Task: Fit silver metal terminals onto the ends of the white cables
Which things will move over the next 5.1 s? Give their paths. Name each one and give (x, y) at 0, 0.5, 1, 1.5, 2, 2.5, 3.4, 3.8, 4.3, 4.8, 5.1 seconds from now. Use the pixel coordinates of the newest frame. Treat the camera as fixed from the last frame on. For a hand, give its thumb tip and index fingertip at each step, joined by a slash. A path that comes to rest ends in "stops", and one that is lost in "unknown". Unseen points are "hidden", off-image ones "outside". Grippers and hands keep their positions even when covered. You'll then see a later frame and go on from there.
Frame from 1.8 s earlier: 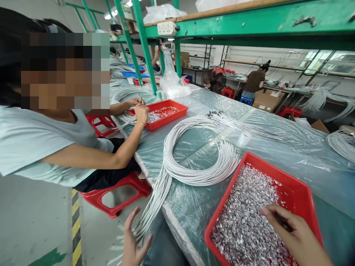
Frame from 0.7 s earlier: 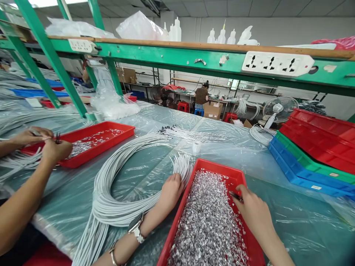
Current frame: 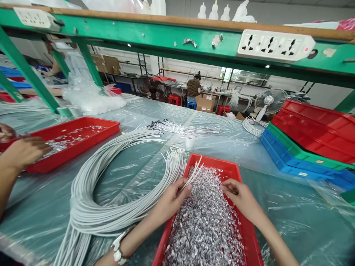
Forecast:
dark metal thread snips: (229, 188) (228, 213) (223, 219) (220, 215) (209, 221) (208, 216) (204, 216) (205, 216) (223, 211) stops
small bunch of white cables: (182, 188) (193, 214) (193, 215) (188, 217) (183, 222) (185, 222) (186, 225) (178, 222) (187, 224) stops
left hand: (192, 185)/(191, 194) (205, 213)/(206, 229) (202, 214)/(198, 227) (199, 216)/(193, 232) (200, 222)/(192, 236) (201, 223)/(197, 234) (197, 220)/(198, 223) (188, 215)/(191, 225) (199, 222)/(200, 233) (201, 222)/(202, 235) (198, 222)/(203, 233)
right hand: (222, 187)/(221, 191) (209, 209)/(210, 216) (203, 216)/(204, 219) (202, 225)/(202, 212) (205, 222)/(196, 217) (203, 225)/(191, 206) (202, 218)/(189, 217) (198, 214)/(193, 205) (203, 217)/(204, 219) (204, 230)/(210, 224) (204, 223)/(209, 222)

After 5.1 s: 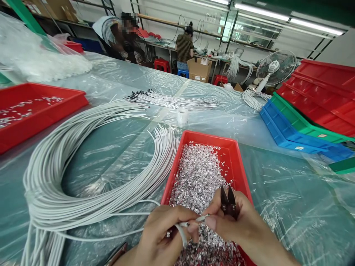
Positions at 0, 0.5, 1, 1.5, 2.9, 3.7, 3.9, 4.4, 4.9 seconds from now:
dark metal thread snips: (229, 203) (232, 212) (231, 208) (230, 207) (232, 211) (229, 212) (228, 211) (233, 184) (234, 207)
small bunch of white cables: (183, 225) (182, 221) (184, 218) (181, 216) (180, 218) (180, 215) (180, 214) (179, 214) (182, 217)
left hand: (195, 220)/(201, 233) (194, 218)/(196, 232) (195, 215)/(198, 233) (194, 216)/(197, 236) (196, 226)/(193, 227) (191, 217)/(193, 233) (190, 217)/(194, 233) (187, 219)/(194, 233) (188, 211)/(199, 218)
right hand: (203, 222)/(210, 219) (203, 217)/(204, 221) (200, 219)/(205, 223) (202, 219)/(206, 224) (204, 220)/(200, 226) (200, 226)/(202, 227) (202, 224)/(203, 225) (211, 183)/(217, 192) (207, 214)/(207, 223)

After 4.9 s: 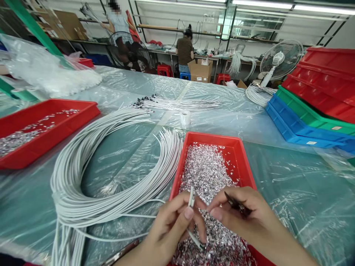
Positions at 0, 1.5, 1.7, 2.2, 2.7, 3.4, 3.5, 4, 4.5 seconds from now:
dark metal thread snips: (236, 205) (224, 208) (230, 208) (225, 204) (205, 208) (204, 209) (204, 209) (204, 210) (204, 212)
small bunch of white cables: (186, 214) (181, 213) (181, 213) (181, 218) (177, 215) (180, 216) (180, 216) (183, 219) (184, 225)
left hand: (191, 209)/(202, 216) (197, 210)/(203, 225) (195, 213)/(197, 213) (198, 217)/(196, 220) (186, 207)/(192, 224) (191, 214)/(189, 233) (191, 214)/(190, 231) (193, 218)/(193, 227) (198, 221)/(200, 228)
right hand: (209, 212)/(209, 220) (201, 209)/(191, 208) (202, 209)/(198, 211) (203, 205)/(198, 203) (206, 215)/(187, 200) (205, 216)/(188, 199) (206, 215)/(189, 200) (206, 215)/(192, 200) (207, 217)/(193, 203)

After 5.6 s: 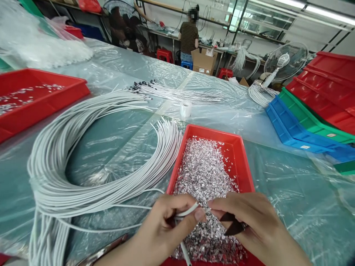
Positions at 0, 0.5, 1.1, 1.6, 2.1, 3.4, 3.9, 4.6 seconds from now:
dark metal thread snips: (234, 224) (233, 225) (231, 208) (228, 206) (224, 198) (233, 187) (236, 185) (245, 196)
small bunch of white cables: (184, 214) (191, 220) (198, 226) (200, 227) (191, 214) (182, 206) (186, 208) (195, 213)
left hand: (202, 207)/(197, 230) (207, 221)/(204, 236) (211, 233)/(212, 241) (210, 232)/(216, 237) (206, 214)/(206, 222) (196, 198)/(195, 209) (194, 200)/(199, 217) (201, 208)/(208, 220)
right hand: (226, 218)/(210, 213) (228, 228)/(217, 225) (223, 232)/(226, 232) (219, 237)/(224, 232) (210, 215)/(217, 216) (215, 185)/(213, 193) (220, 181)/(217, 190) (219, 197)/(215, 195)

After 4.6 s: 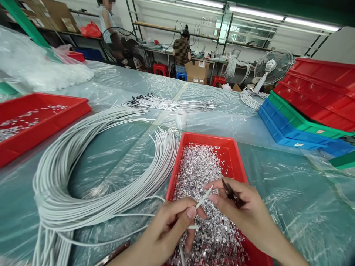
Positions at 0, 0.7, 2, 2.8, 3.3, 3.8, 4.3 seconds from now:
dark metal thread snips: (232, 194) (228, 201) (227, 208) (219, 209) (200, 210) (201, 211) (200, 214)
small bunch of white cables: (189, 214) (188, 221) (186, 226) (183, 224) (183, 222) (184, 224) (186, 227)
left hand: (194, 209)/(203, 221) (202, 220)/(205, 219) (202, 227)/(202, 240) (187, 222)/(186, 247) (187, 222)/(185, 245) (189, 225)/(184, 251) (189, 226)/(189, 242)
right hand: (210, 197)/(206, 195) (202, 210)/(207, 215) (197, 223)/(204, 225) (200, 224)/(196, 205) (202, 214)/(183, 208) (202, 219)/(187, 206) (200, 224)/(189, 204)

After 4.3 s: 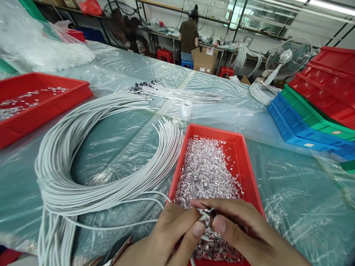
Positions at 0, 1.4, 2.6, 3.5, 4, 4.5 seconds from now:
dark metal thread snips: (211, 214) (232, 203) (230, 198) (232, 198) (233, 198) (238, 201)
small bunch of white cables: (193, 224) (189, 220) (190, 222) (189, 222) (191, 221) (189, 217)
left hand: (198, 225)/(196, 240) (193, 214)/(185, 250) (195, 217)/(181, 252) (196, 217)/(184, 253) (196, 213)/(183, 250) (196, 207)/(182, 243)
right hand: (211, 225)/(198, 202) (202, 233)/(206, 215) (206, 250)/(215, 224) (208, 243)/(212, 220) (205, 238)/(209, 220) (208, 210)/(210, 212)

